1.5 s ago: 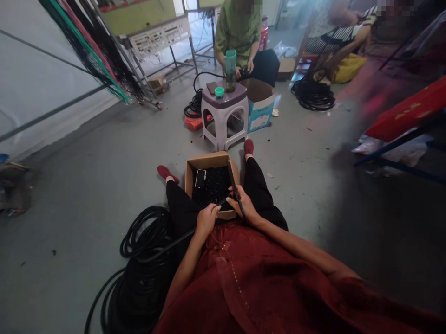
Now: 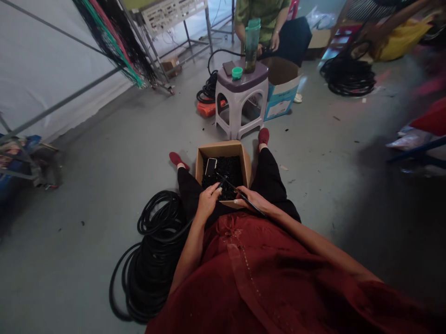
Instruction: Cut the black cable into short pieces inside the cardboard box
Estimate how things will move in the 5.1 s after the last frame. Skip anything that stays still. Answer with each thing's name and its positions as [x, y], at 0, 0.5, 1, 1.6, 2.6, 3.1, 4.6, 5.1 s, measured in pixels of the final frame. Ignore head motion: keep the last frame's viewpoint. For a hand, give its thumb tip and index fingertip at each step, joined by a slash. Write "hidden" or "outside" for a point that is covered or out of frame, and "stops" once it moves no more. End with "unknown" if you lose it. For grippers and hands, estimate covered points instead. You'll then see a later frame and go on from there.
left hand: [220, 189]/[222, 183] [222, 191]/[225, 186] [224, 191]/[226, 186] [225, 192]/[226, 186] [216, 188]/[216, 182] [224, 191]/[223, 185] [218, 202]/[219, 196] [221, 202]/[220, 194]
right hand: [235, 202]/[235, 194] [236, 200]/[236, 196] [241, 200]/[239, 197] [243, 200]/[241, 198] [238, 201]/[238, 198] [237, 202]/[236, 198] [241, 195]/[239, 191] [240, 198]/[238, 195]

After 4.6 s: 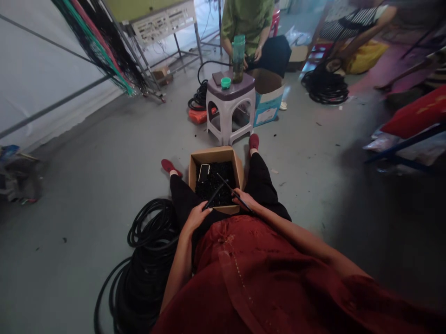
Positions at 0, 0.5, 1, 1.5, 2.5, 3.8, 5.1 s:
large dark scissors: [231, 189] [230, 195] [229, 192] [227, 193] [227, 186] [224, 185] [224, 198]
long black cable: [211, 199] [212, 203] [217, 193] [215, 192] [218, 194] [214, 196] [208, 194]
left hand: [212, 210]/[212, 203] [215, 209]/[213, 201] [218, 195]/[219, 193] [216, 194]/[218, 196] [218, 197]/[217, 193] [214, 198]/[215, 197] [209, 197]/[210, 193]
right hand: [234, 201]/[232, 197] [233, 204]/[231, 202] [234, 203]/[233, 200] [230, 202]/[231, 200] [222, 191]/[223, 191] [220, 185]/[221, 190] [225, 208]/[225, 202]

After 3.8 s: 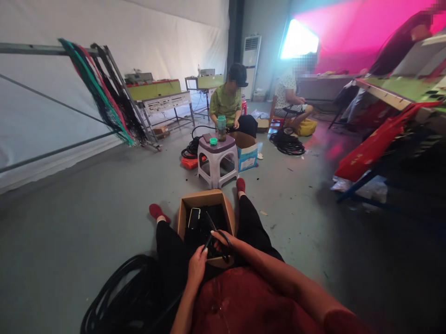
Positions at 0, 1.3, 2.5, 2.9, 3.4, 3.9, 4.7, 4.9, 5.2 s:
large dark scissors: [217, 231] [217, 245] hidden [218, 243] [222, 240] [222, 242] [229, 234] [226, 235] [220, 245]
long black cable: [207, 244] [200, 242] [205, 245] [205, 243] [207, 237] [208, 236] [204, 239] [202, 240] [199, 238]
left hand: [207, 246]/[207, 245] [201, 246]/[203, 241] [208, 246]/[206, 243] [207, 244]/[205, 240] [209, 239]/[209, 236] [210, 239]/[209, 236] [206, 244]/[203, 238] [203, 243]/[202, 238] [200, 242]/[200, 236]
right hand: [212, 231]/[214, 237] [218, 259]/[219, 251] unknown

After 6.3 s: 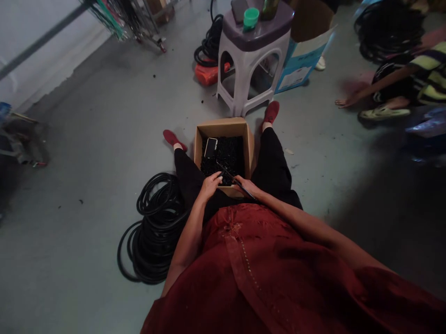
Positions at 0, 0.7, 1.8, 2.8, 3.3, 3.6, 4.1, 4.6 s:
long black cable: [220, 174] [220, 172] [210, 164] [221, 172] stops
left hand: [221, 177]/[222, 172] [222, 175]/[223, 171] [208, 170]/[209, 162] [221, 174]/[223, 172] [223, 174]/[225, 172] [222, 175]/[224, 173] stops

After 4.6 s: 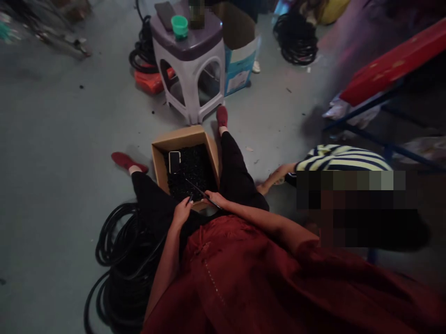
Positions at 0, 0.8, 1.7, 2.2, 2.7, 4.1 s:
large dark scissors: [203, 193] [206, 188] [203, 180] [201, 182] [203, 188] [200, 202]
long black cable: [190, 199] [201, 204] [202, 207] [201, 201] [198, 200] [186, 202]
left hand: [192, 202]/[193, 197] [203, 207]/[204, 201] [207, 208]/[205, 204] [206, 204]/[203, 201] [200, 201]/[196, 198] [188, 204]/[188, 198]
right hand: [202, 201]/[204, 200] [203, 199]/[203, 194] [202, 192]/[200, 185] [203, 197]/[200, 189] [202, 199]/[202, 190] [200, 213]/[201, 207]

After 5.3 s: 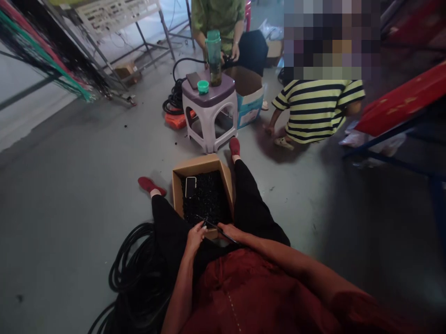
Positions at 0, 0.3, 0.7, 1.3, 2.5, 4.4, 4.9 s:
large dark scissors: [216, 226] [215, 228] [219, 217] [220, 213] hidden [213, 227] [214, 225]
long black cable: [203, 225] [202, 226] [207, 224] [215, 224] [217, 228] [203, 225] hidden
left hand: [206, 226]/[204, 221] [206, 226]/[204, 222] [208, 229]/[207, 222] [218, 231]/[213, 220] [215, 232]/[216, 228] [203, 227]/[204, 222] unknown
right hand: [219, 235]/[218, 232] [218, 235]/[217, 232] [218, 225]/[220, 224] [217, 225]/[218, 219] unknown

